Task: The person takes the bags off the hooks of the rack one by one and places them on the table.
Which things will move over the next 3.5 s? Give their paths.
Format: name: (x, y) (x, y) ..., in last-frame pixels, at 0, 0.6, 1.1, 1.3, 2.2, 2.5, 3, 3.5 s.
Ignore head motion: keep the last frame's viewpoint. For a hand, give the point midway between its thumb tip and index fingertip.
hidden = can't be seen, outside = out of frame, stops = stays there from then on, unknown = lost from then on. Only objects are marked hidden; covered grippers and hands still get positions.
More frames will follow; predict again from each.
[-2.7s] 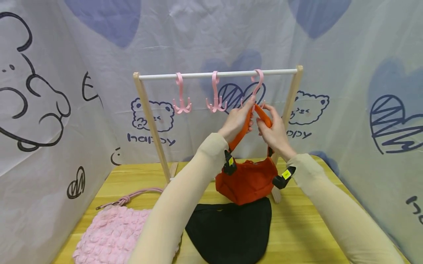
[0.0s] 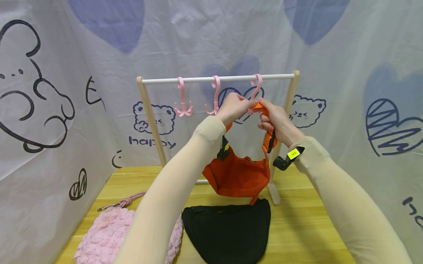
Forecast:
orange waist bag: (239, 175) (242, 165) (244, 170) (246, 180) (247, 188) (249, 190) (247, 178) (245, 175)
left hand: (247, 108) (255, 98) (259, 100) (261, 104) (264, 112) (260, 117) (246, 136) (237, 145)
right hand: (252, 104) (255, 97) (261, 110) (262, 119) (261, 162) (265, 159) (278, 155) (281, 152)

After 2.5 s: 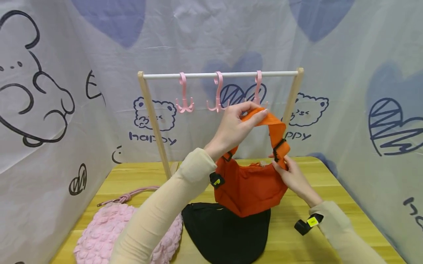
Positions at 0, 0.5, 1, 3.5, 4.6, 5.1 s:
orange waist bag: (250, 188) (249, 176) (246, 173) (246, 172) (238, 176) (238, 177)
left hand: (263, 115) (248, 134) (239, 143) (210, 158) (204, 151) (204, 150)
right hand: (267, 157) (280, 153) (282, 151) unknown

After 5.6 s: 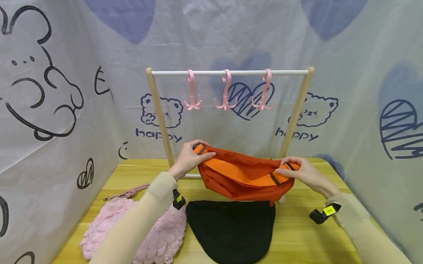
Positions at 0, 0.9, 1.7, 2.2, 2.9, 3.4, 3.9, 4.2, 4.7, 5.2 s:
orange waist bag: (246, 175) (283, 187) (309, 217) (310, 221) (310, 221) (313, 223) (319, 225) (319, 225) (313, 224) (311, 223)
black waist bag: (232, 228) (232, 228) (232, 228) (232, 228) (232, 228) (232, 228) (231, 229) (226, 229) stops
left hand: (211, 150) (244, 171) (270, 197) (273, 197) (269, 193) (248, 214) (235, 226) (230, 226) (227, 225) (227, 223)
right hand: (274, 167) (309, 161) (328, 187) (316, 191) (276, 195) (282, 197) (287, 200) (284, 202) (275, 202) (273, 199)

